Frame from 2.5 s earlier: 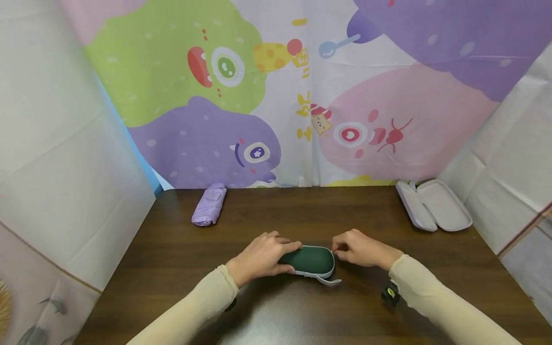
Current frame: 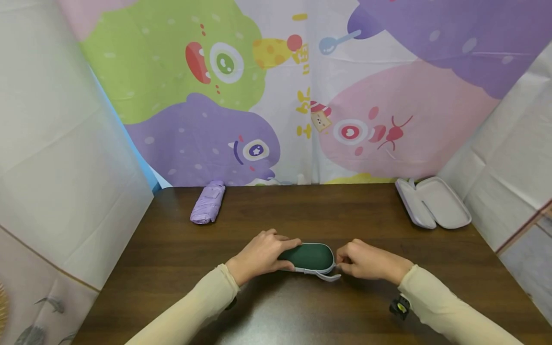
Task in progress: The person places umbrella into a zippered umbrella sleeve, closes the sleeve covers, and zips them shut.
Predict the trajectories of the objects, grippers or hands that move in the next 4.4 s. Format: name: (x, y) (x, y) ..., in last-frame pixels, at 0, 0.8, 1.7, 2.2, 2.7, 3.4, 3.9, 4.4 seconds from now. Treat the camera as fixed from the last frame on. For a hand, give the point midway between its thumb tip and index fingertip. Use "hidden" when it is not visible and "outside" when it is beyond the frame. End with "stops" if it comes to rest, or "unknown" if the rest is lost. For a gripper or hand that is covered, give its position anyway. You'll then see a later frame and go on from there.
dark green zippered umbrella case: (302, 256) (300, 256) (300, 255) (300, 255) (294, 253) (291, 255) (287, 256) (283, 255)
right hand: (334, 264) (328, 270) (319, 273) (320, 272) (322, 245) (314, 248) (306, 258) (299, 265)

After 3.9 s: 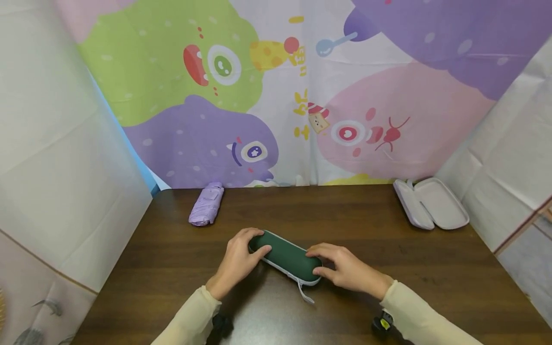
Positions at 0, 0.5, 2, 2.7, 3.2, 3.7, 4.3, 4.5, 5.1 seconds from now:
dark green zippered umbrella case: (285, 257) (282, 256) (270, 233) (265, 224) (263, 215) (263, 209) (262, 205) stops
left hand: (265, 237) (262, 231) (259, 211) (256, 209) (254, 207) (253, 201) (252, 198) (252, 198) (250, 201)
right hand: (305, 259) (297, 266) (273, 248) (265, 237) (263, 228) (261, 222) (259, 218) stops

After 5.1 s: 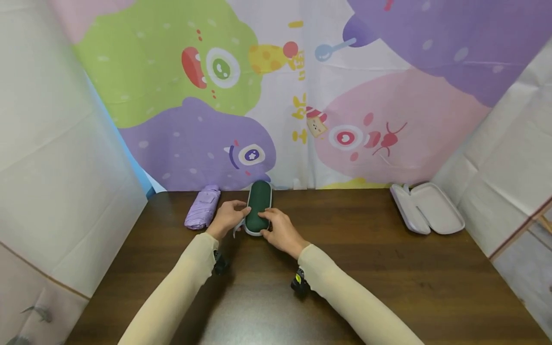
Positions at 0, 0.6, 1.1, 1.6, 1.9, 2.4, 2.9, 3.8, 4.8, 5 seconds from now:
open light grey umbrella case: (427, 209) (427, 209) (427, 209) (427, 209) (427, 209) (427, 209) (420, 207) (422, 209) (411, 210) (405, 212)
left hand: (247, 204) (252, 204) (268, 215) (293, 235) (308, 242) (333, 252) (352, 259) (353, 263) (350, 260) (348, 259)
right hand: (257, 220) (274, 222) (304, 230) (336, 217) (358, 205) (392, 188) (411, 192) (443, 217) (431, 216) (425, 216)

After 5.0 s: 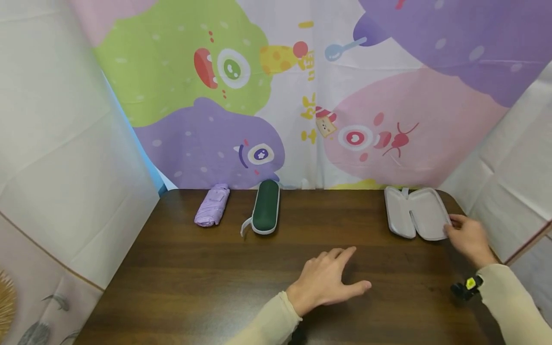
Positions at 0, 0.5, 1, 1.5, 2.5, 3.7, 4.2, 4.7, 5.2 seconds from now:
open light grey umbrella case: (416, 214) (394, 217) (375, 223) (359, 233) (341, 250) (326, 271) (316, 278) (312, 281) (312, 281)
left hand: (356, 260) (350, 257) (340, 245) (326, 233) (312, 237) (296, 256) (288, 261) (285, 265) (283, 263)
right hand: (437, 219) (412, 220) (392, 227) (379, 237) (361, 248) (342, 235) (336, 243) (332, 246) (331, 247)

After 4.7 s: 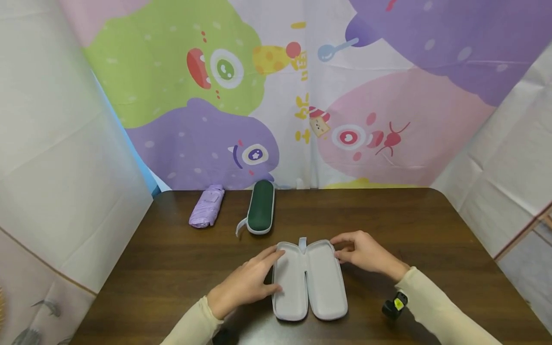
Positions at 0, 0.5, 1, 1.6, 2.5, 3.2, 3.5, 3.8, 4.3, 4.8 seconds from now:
left hand: (280, 264) (279, 263) (277, 265) (268, 248) (230, 208) (214, 197) (207, 190) (203, 191) (202, 202) (201, 204)

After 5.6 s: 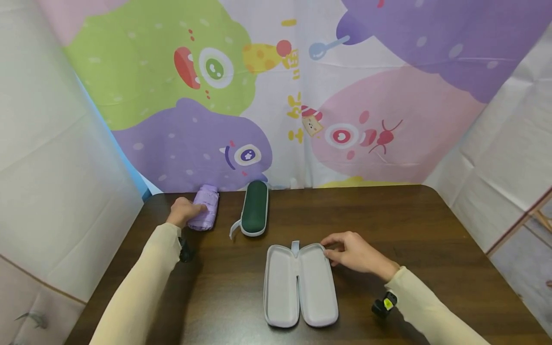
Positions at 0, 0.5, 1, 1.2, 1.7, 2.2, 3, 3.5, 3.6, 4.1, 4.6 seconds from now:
folded lilac umbrella: (204, 208) (204, 209) (202, 214) (201, 216) (198, 218) (207, 215) (248, 229) (260, 247) (263, 250) (270, 256) (275, 271)
left hand: (202, 209) (200, 206) (202, 213) (202, 216) (198, 217) (206, 212) (244, 225) (255, 243) (256, 245) (263, 251) (269, 262)

